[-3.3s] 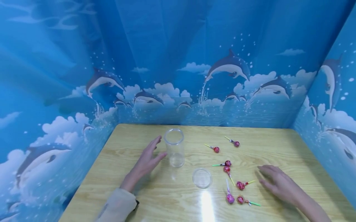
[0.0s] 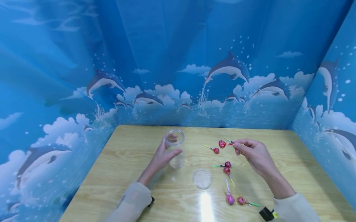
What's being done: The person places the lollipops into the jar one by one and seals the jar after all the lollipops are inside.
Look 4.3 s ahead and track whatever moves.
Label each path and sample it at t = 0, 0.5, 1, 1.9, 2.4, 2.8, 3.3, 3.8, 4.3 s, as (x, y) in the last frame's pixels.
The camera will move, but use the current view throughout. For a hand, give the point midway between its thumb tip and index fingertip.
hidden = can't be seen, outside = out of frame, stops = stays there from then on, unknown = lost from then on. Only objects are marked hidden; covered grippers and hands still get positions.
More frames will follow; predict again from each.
red lollipop with yellow stick: (224, 144) (212, 136) (197, 132) (174, 134) (174, 138) (175, 140) (176, 142) (173, 163) (173, 163)
right hand: (233, 144) (222, 136) (205, 131) (182, 131) (177, 132) (175, 134) (174, 135) (190, 133) (225, 144)

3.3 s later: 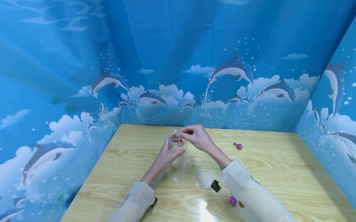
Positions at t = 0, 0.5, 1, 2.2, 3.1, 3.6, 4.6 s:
red lollipop with yellow stick: (180, 142) (177, 163) stops
red lollipop with green stick: (241, 204) (241, 204) (241, 204) (241, 204) (246, 203) (249, 194) (225, 149)
right hand: (178, 135) (193, 133) (228, 145) (260, 189) (255, 207) (259, 193) (235, 149)

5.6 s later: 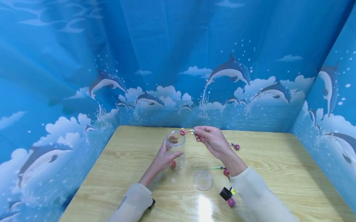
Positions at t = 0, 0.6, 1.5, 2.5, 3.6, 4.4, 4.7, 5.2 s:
red lollipop with green stick: (185, 132) (175, 134) (176, 141) hidden hidden hidden hidden hidden
right hand: (194, 130) (183, 130) (175, 134) (219, 145) (243, 182) (232, 186) stops

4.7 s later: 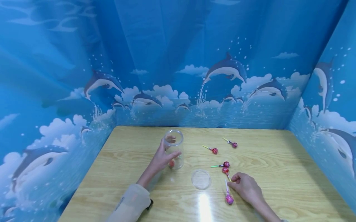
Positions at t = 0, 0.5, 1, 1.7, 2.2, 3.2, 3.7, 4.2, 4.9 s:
red lollipop with yellow stick: (226, 171) (223, 173) (230, 170) (222, 155) (205, 142) (176, 131) (171, 133) (173, 137) hidden
right hand: (229, 183) (231, 183) (240, 176) (235, 157) (216, 142) (186, 129) (180, 128) (177, 129) (174, 128)

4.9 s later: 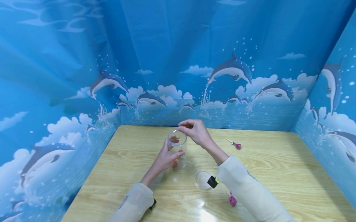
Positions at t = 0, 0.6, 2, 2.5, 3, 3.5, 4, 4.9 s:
pink-purple lollipop with white stick: (233, 200) (233, 200) (233, 200) (233, 200) (231, 197) (231, 196) (227, 195) (231, 177)
right hand: (177, 128) (209, 137) (238, 177) (230, 187) (229, 187) (225, 186) (230, 188) (240, 175)

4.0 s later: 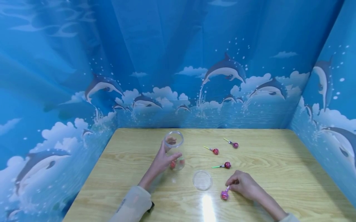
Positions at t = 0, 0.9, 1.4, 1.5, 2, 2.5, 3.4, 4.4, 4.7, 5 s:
pink-purple lollipop with white stick: (225, 194) (228, 176) (222, 158) (219, 154) (203, 142) (189, 133) (171, 132) (172, 140) (173, 154) hidden
right hand: (227, 187) (237, 174) (232, 159) (229, 156) (213, 144) (198, 135) (179, 131) (172, 133) (171, 132) (180, 130)

